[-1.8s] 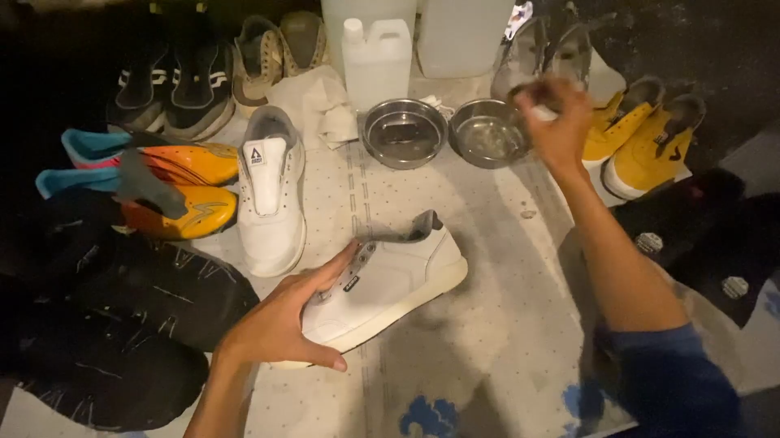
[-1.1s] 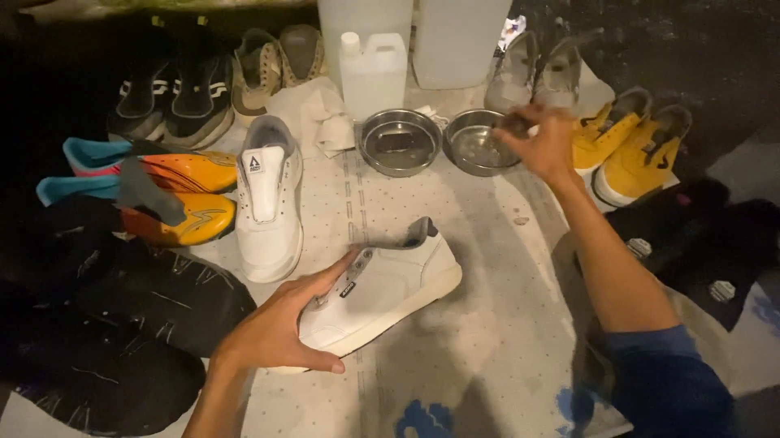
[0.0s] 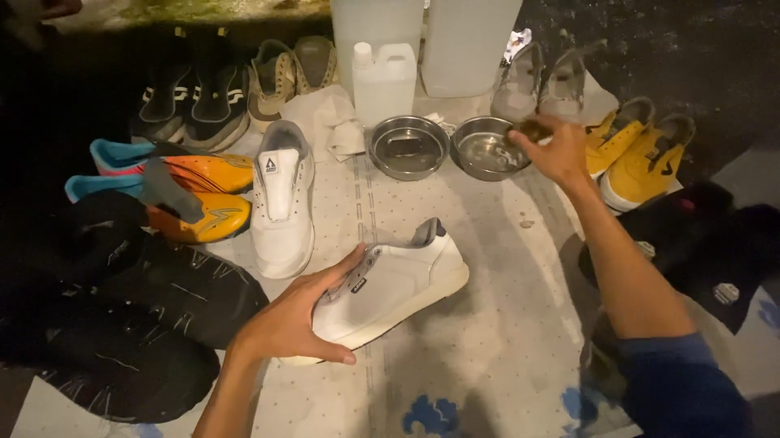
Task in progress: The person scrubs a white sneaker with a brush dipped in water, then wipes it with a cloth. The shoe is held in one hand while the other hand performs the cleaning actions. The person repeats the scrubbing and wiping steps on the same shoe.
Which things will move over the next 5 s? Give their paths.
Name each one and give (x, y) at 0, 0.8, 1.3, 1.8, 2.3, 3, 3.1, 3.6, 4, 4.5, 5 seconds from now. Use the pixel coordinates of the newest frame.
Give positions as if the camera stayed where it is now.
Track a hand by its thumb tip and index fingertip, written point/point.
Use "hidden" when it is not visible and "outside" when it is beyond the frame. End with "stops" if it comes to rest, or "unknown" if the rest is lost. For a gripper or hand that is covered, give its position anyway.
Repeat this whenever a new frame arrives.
wooden scrub brush: (528, 131) (522, 125) (472, 241) (457, 261) (468, 246) (450, 259) (457, 255) (465, 248) (481, 244) (475, 238) (471, 237)
left hand: (359, 362)/(364, 245) (357, 355)/(366, 246) (357, 367)/(367, 261) stops
right hand: (510, 132)/(518, 124) (525, 119)/(528, 110) (471, 250)/(482, 218) (439, 285)/(456, 245) (455, 257)/(477, 223) (440, 281)/(461, 239) (441, 279)/(463, 238) (452, 264)/(466, 236) (467, 244)/(479, 225) (468, 238)/(474, 217) (476, 229)/(469, 216)

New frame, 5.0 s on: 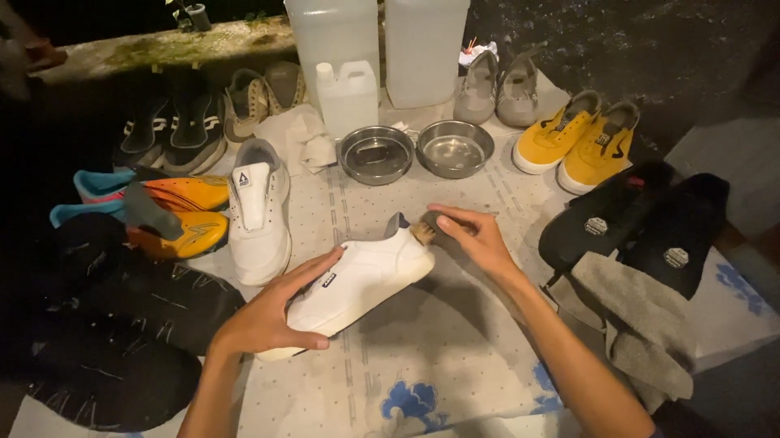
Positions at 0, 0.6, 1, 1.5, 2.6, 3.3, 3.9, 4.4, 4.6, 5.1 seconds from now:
right hand: (435, 217)/(430, 207) (430, 225)/(435, 203) (425, 227)/(433, 204) (414, 238)/(429, 204) (421, 238)/(441, 218) (433, 227)/(427, 217) (426, 226)/(432, 205) (421, 231)/(436, 203) (410, 244)/(420, 213) (409, 243)/(426, 217)

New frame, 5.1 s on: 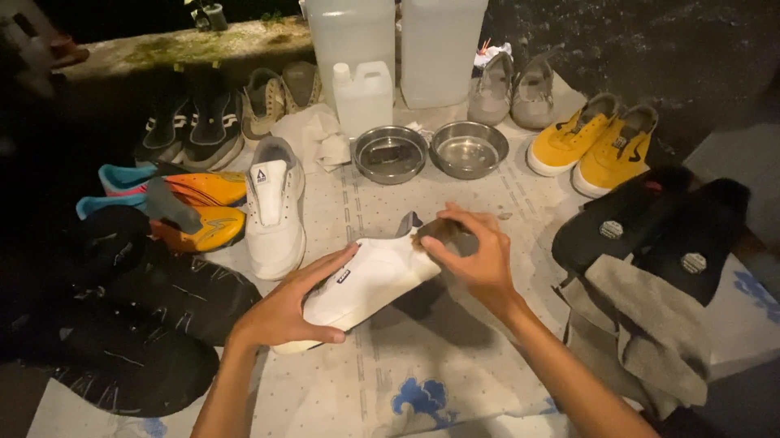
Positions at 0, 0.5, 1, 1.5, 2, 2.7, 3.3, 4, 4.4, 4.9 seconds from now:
white sneaker with dark heel tab: (362, 279) (363, 285) (359, 287) (360, 297) (364, 302) (367, 305) (370, 302) stops
wooden scrub brush: (438, 232) (443, 228) (403, 242) (414, 240) (397, 236) (394, 239) (439, 229) (433, 228) (440, 219) (430, 224)
left hand: (348, 347)/(355, 250) (351, 355)/(360, 254) (347, 351)/(360, 254) (364, 357)/(329, 240) (376, 353)/(335, 246) (381, 355)/(335, 244) (382, 358)/(339, 247) (383, 354)/(340, 246) stops
right hand: (423, 241)/(440, 216) (421, 234)/(443, 215) (375, 249)/(407, 236) (391, 237)/(418, 229) (370, 238)/(403, 221) (370, 251)/(392, 226) (414, 234)/(437, 217) (420, 229)/(433, 210) (424, 219)/(438, 202) (420, 227)/(423, 203)

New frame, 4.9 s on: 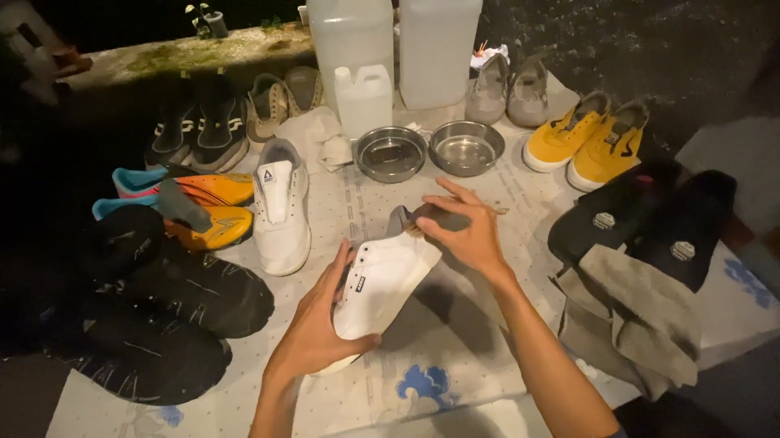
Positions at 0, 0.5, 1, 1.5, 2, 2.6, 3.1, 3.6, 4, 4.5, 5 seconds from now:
wooden scrub brush: (430, 218) (432, 217) (443, 209) (438, 210) (435, 211) (437, 213) (444, 219) (445, 218) (447, 218) (444, 221) (443, 223)
right hand: (421, 221)/(424, 199) (420, 230)/(425, 197) (428, 214)/(434, 189) (430, 206)/(430, 187) (435, 203)/(427, 188) (432, 207)/(427, 196) (434, 217)/(431, 202) (438, 214)/(434, 203) (448, 215)/(436, 201) (443, 221)/(435, 203) (440, 223)/(431, 205)

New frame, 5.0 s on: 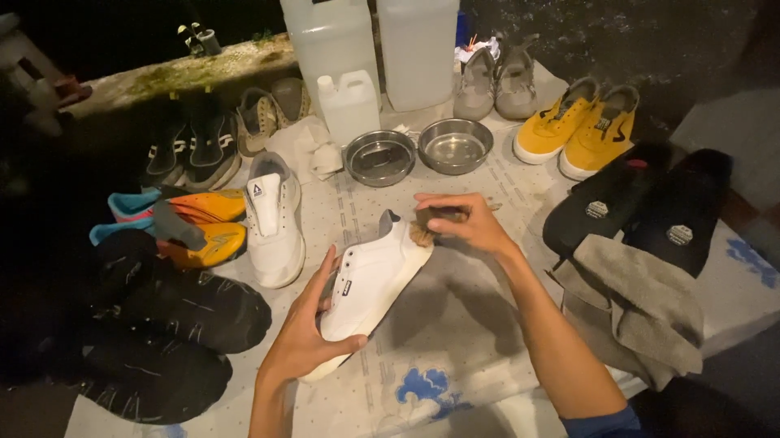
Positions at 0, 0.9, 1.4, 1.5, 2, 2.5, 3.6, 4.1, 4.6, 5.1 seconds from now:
wooden scrub brush: (430, 224) (422, 225) (412, 230) (421, 221) (410, 231) (420, 225) (413, 226) (407, 218) (398, 228) (380, 229)
right hand: (428, 224)/(418, 207) (404, 234)/(417, 201) (396, 248)/(402, 217) (403, 228)/(418, 199) (400, 252)/(401, 217) (409, 226)/(412, 206) (405, 229)/(403, 205) (389, 228)/(399, 196) (372, 233)/(397, 213) (355, 242)/(375, 216)

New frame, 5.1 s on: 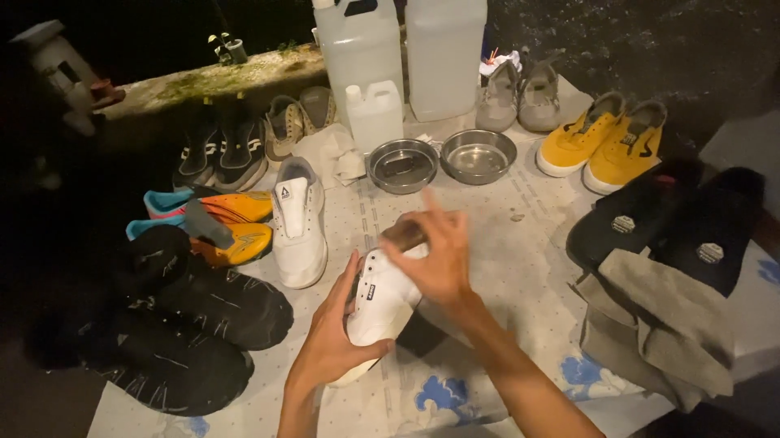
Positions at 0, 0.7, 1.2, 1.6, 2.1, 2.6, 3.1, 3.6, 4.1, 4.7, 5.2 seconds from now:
wooden scrub brush: (405, 235) (428, 228) (437, 220) (433, 219) (436, 214) (440, 215) (443, 221) (436, 214) (435, 213) (435, 214) (444, 221)
right hand: (380, 247)/(400, 222) (414, 247)/(420, 212) (422, 219)/(429, 200) (417, 219)/(429, 201) (427, 209)/(430, 196) (435, 208)/(432, 197) (440, 212)/(431, 204) (441, 202)/(425, 198) (436, 200)/(428, 197) (438, 198)/(424, 199) (448, 210)/(432, 204)

